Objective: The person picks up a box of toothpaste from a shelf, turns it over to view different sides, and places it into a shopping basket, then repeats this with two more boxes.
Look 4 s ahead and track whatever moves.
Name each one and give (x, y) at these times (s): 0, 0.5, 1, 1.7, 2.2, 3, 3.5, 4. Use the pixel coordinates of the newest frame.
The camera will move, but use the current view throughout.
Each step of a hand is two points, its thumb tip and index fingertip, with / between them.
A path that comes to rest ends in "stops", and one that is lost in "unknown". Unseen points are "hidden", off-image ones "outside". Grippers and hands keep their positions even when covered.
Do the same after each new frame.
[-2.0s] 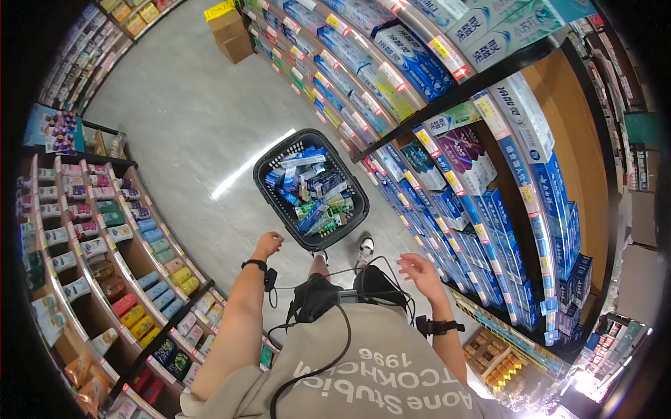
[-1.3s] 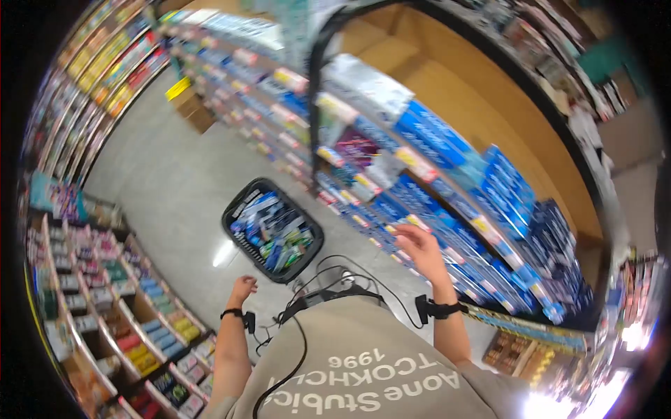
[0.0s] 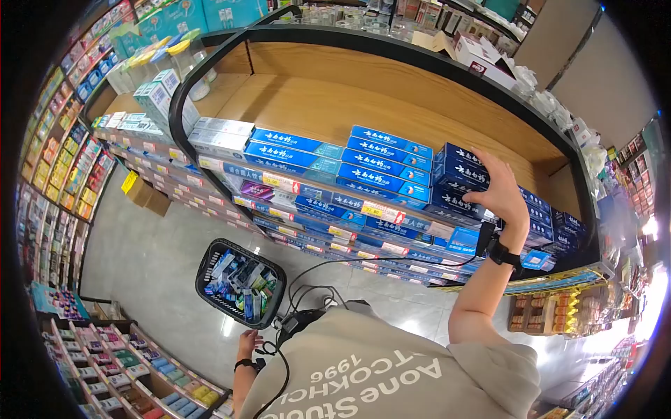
dark blue toothpaste box: (468, 175) (435, 171) (402, 176) (412, 189) (304, 291) (288, 315) (265, 320) (260, 324)
dark blue toothpaste box: (472, 160) (435, 148) (403, 154) (414, 161) stops
left hand: (255, 329)/(257, 330) (253, 331)/(255, 332) (256, 336)/(259, 336) (231, 318)/(234, 317) (267, 331)/(226, 273) (286, 338)/(269, 316) (257, 346)/(223, 317) (254, 352)/(199, 309)
right hand: (470, 198)/(476, 151) (441, 190)/(439, 142) (414, 195)/(404, 153) (422, 214)/(420, 175) (316, 303)/(297, 273) (320, 317)/(293, 283) (320, 338)/(288, 288) (295, 331)/(272, 270)

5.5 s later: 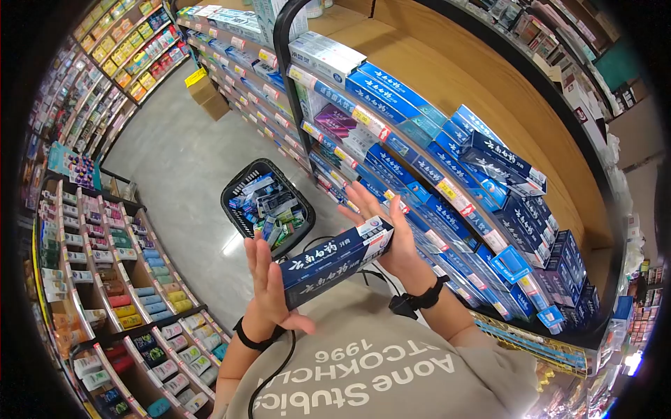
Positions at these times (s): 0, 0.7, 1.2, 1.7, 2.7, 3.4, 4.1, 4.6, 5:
dark blue toothpaste box: (333, 262) (304, 254) (292, 259) (279, 257) (260, 246) (291, 261) (304, 285) (301, 287) (299, 288)
left hand: (317, 336)/(270, 262) (215, 266)/(222, 201) (214, 228)/(247, 209) (198, 247)/(223, 207) (262, 277)/(188, 200) (290, 287)/(253, 248) (289, 312)/(245, 271) stops
right hand: (403, 194)/(356, 186) (388, 257)/(379, 171) (320, 318)/(328, 264) (317, 280)/(324, 228) (307, 233)/(293, 204) (335, 233)/(318, 238) (355, 322)/(333, 236) (342, 318)/(316, 250) (339, 303)/(314, 266)

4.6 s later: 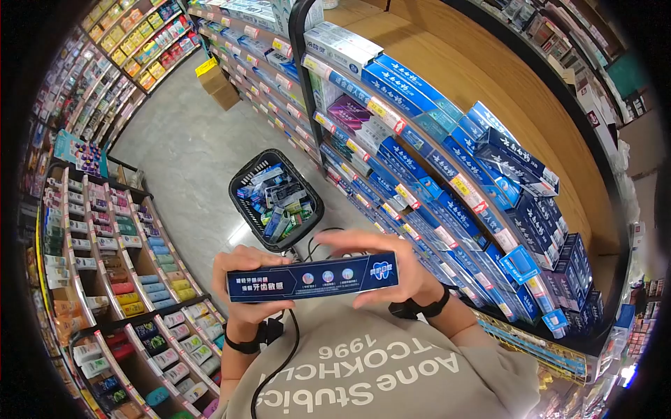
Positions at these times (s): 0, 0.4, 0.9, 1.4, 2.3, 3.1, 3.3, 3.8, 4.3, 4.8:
dark blue toothpaste box: (312, 278) (310, 278) (305, 277) (304, 276) (301, 271) (307, 277) (307, 278) (317, 276) (316, 274) (311, 276)
left hand: (297, 307)/(254, 262) (295, 305)/(254, 262) (292, 304)/(250, 260) (290, 302)/(250, 261) (287, 296)/(248, 254) (293, 302)/(252, 261) (294, 303)/(253, 261) (303, 300)/(263, 259) stops
right hand: (353, 312)/(330, 240) (350, 296)/(327, 256) (346, 296)/(325, 256) (343, 295)/(323, 256) (339, 291)/(320, 251) (345, 300)/(323, 257) (347, 300)/(325, 257) (356, 295)/(336, 254) (356, 294)/(335, 254) (350, 295)/(329, 257)

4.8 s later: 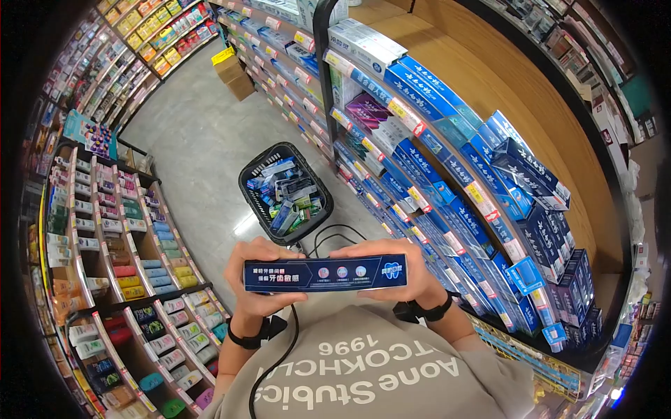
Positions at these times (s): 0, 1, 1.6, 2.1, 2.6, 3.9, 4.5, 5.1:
dark blue toothpaste box: (325, 273) (320, 269) (320, 268) (323, 269) (320, 265) (321, 257) stops
left hand: (311, 297)/(272, 254) (307, 291)/(269, 250) (306, 291)/(270, 250) (309, 291)/(273, 251) (305, 288)/(270, 248) (307, 280)/(273, 241) (312, 276)/(278, 237) (310, 276)/(276, 237)
right hand: (362, 295)/(345, 255) (357, 288)/(340, 248) (357, 288)/(342, 248) (359, 289)/(345, 249) (356, 287)/(340, 247) (357, 280)/(343, 237) (362, 278)/(350, 234) (360, 279)/(348, 235)

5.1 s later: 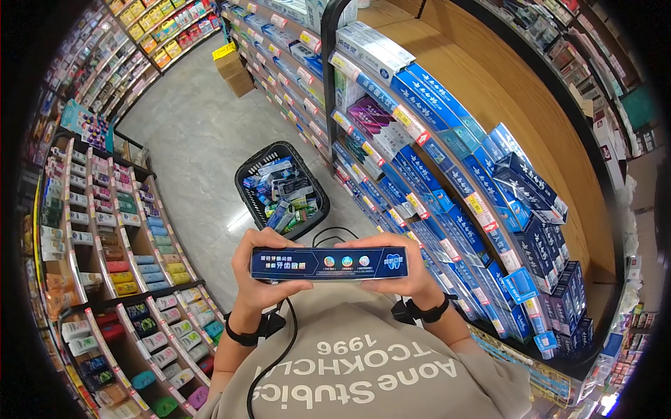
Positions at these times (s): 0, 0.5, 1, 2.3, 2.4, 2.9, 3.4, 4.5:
dark blue toothpaste box: (328, 264) (325, 265) (325, 265) (328, 263) (329, 263) (326, 262) (327, 261) (311, 244)
right hand: (363, 288)/(353, 245) (357, 290)/(349, 247) (358, 290)/(348, 247) (361, 287)/(353, 243) (362, 286)/(352, 244) (361, 284)/(350, 243) (361, 282)/(350, 242) (340, 254)/(329, 225)

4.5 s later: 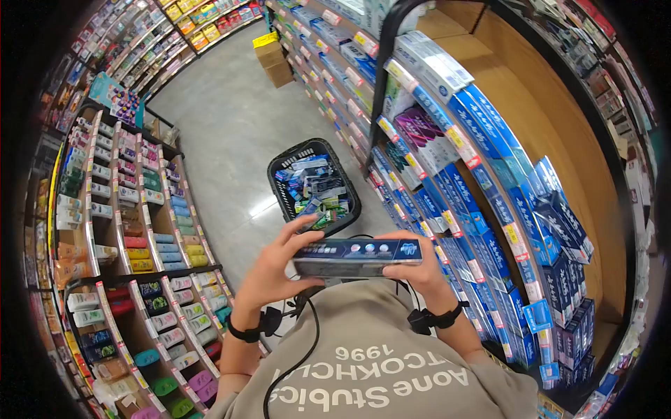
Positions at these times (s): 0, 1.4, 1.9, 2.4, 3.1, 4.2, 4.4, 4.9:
dark blue toothpaste box: (356, 257) (281, 176) (287, 180) hidden hidden hidden hidden hidden
dark blue toothpaste box: (564, 225) (564, 225) (564, 225) (564, 225) (566, 223) (367, 244) (357, 277) (353, 274)
left hand: (324, 282)/(320, 235) (269, 168)/(272, 181) (276, 217)/(275, 223) (252, 241)/(253, 242) (260, 242)/(262, 241) (339, 286)/(338, 243) (352, 303)/(358, 268) (314, 301)/(307, 261)
right hand: (386, 272)/(378, 241) (397, 265)/(392, 270) (368, 236)/(370, 240) (406, 191)/(401, 187) (553, 227)/(572, 203) (370, 266)/(364, 227) (365, 291)/(351, 261) (399, 292)/(379, 257)

